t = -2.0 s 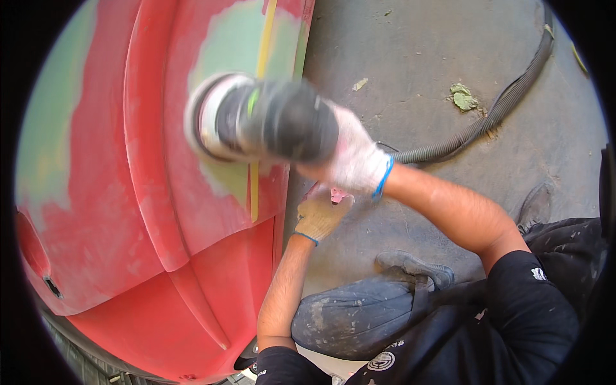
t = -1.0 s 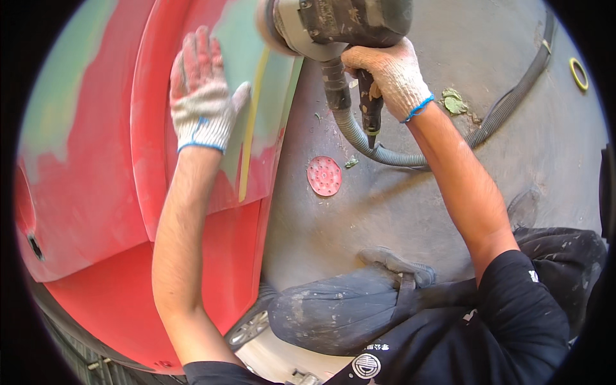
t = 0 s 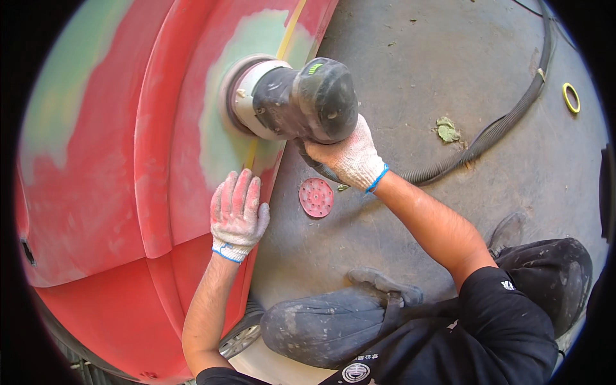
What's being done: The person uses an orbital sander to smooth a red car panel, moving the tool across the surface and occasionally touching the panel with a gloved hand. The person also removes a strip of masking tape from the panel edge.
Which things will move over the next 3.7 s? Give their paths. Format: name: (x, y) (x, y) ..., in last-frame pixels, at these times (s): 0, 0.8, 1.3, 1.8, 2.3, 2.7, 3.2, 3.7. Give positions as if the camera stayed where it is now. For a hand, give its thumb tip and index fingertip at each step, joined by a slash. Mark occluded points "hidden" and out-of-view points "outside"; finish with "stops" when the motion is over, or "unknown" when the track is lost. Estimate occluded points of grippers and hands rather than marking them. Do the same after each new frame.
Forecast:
orbital sander with hose: (291, 99) (334, 67) (288, 104) (328, 22) (327, 24) (314, 29) (321, 14) (338, 31)
left hand: (257, 204)/(254, 178) (264, 118)/(242, 69) (271, 208)/(254, 173) (308, 236)/(294, 200) (321, 237)/(310, 206) (323, 231)/(315, 199) (295, 170)/(291, 124) (246, 92)/(230, 45)
right hand: (303, 138)/(305, 104) (346, 107)/(353, 82) (305, 139)/(306, 107) (332, 61)/(336, 63) (333, 62)/(336, 64) (326, 69)/(330, 65) (329, 50)/(332, 42) (347, 58)/(352, 54)

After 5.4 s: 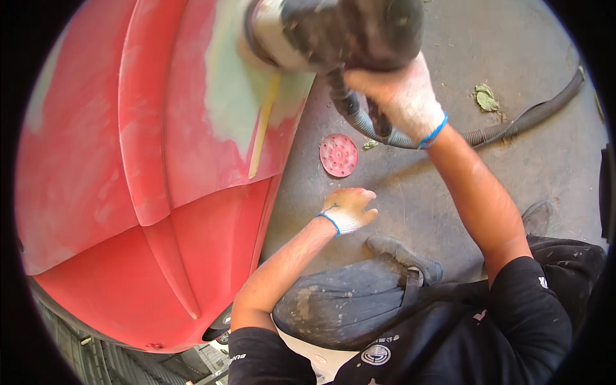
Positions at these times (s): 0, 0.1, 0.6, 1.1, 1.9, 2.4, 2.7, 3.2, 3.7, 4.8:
orbital sander with hose: (332, 34) (309, 68) (278, 138) (288, 114) (313, 46) (298, 45) outside (397, 8) (372, 15) outside
left hand: (373, 212)/(370, 196) (375, 213)/(372, 196) (375, 216)/(377, 195) (371, 215)/(372, 198) (371, 212)/(367, 194) (347, 193)/(340, 166) (243, 85)/(217, 31) (262, 70)/(236, 16) (290, 110)/(267, 54) (280, 40)/outside
right hand: (348, 73)/(350, 65) (326, 115)/(327, 79) (307, 187)/(307, 107) (314, 156)/(320, 90) (329, 102)/(329, 56) (319, 92)/(319, 39) outside (409, 46)/(412, 52) (383, 62)/(384, 54) (380, 31)/(383, 27)

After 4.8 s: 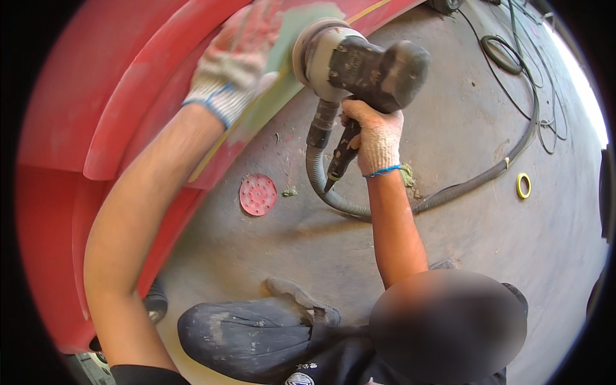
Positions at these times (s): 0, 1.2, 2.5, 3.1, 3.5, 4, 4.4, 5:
orbital sander with hose: (358, 67) (336, 114) (271, 151) (270, 137) (260, 151) (256, 148) (265, 141) (267, 147)
left hand: (266, 77)/(272, 17) (211, 174)/(209, 130) (269, 248)/(266, 230) (268, 248)/(265, 227) (258, 251)/(255, 229) (262, 218)/(252, 189) (258, 204)/(258, 185) (167, 135)/(179, 83)
right hand: (348, 102)/(350, 99) (324, 167)/(339, 142) (263, 216)/(285, 159) (264, 203)/(287, 146) (261, 199)/(281, 153) (256, 193)/(287, 141) (260, 189)/(290, 136) (269, 189)/(291, 150)

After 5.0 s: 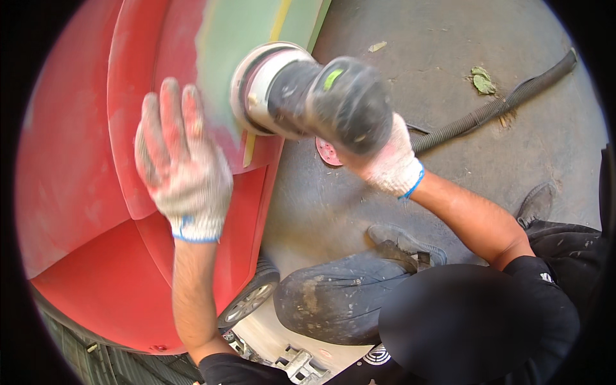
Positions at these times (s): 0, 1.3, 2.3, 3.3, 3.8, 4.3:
orbital sander with hose: (308, 98) (282, 150) (408, 16) (475, 37) (477, 42) (425, 20)
left hand: (202, 134)/(182, 90) (345, 221)/(337, 191) (262, 95)/(244, 43) (261, 166)/(255, 132) (278, 205)/(273, 201) (234, 231)/(237, 231)
right hand: (329, 140)/(335, 91) (311, 183)/(304, 117) (424, 48)/(429, 39) (487, 55)/(480, 51) (493, 64)/(485, 60) (431, 101)/(433, 97)

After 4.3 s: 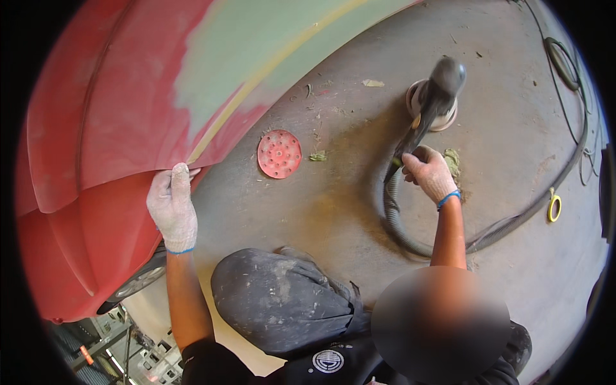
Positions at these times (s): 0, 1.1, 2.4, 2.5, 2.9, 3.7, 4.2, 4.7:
strip of yellow masking tape: (269, 65) (269, 65) (265, 87) (262, 87) (258, 76) (256, 84) stops
left hand: (180, 168)/(181, 171) (199, 170)/(195, 165) (209, 168)/(195, 146) (205, 171)/(193, 147) (193, 157)/(187, 137) (201, 135)/(189, 120) (196, 148)/(190, 136) (194, 151)/(187, 135)
right hand: (405, 153)/(406, 153) (377, 113)/(381, 101) (201, 161)/(216, 154) (202, 158)/(218, 148) (208, 137)/(218, 132) (222, 142)/(221, 135) (234, 141)/(233, 136) (232, 141)/(232, 136)

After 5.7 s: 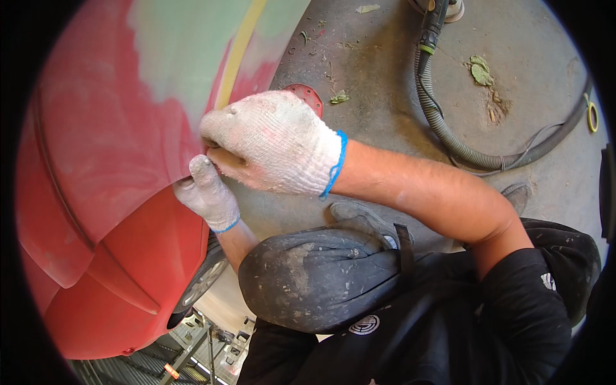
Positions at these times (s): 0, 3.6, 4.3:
left hand: (186, 163)/(191, 141) outside (236, 214)/(221, 193)
right hand: (218, 152)/(233, 142) (546, 130)/(540, 107) (535, 90)/(512, 54)

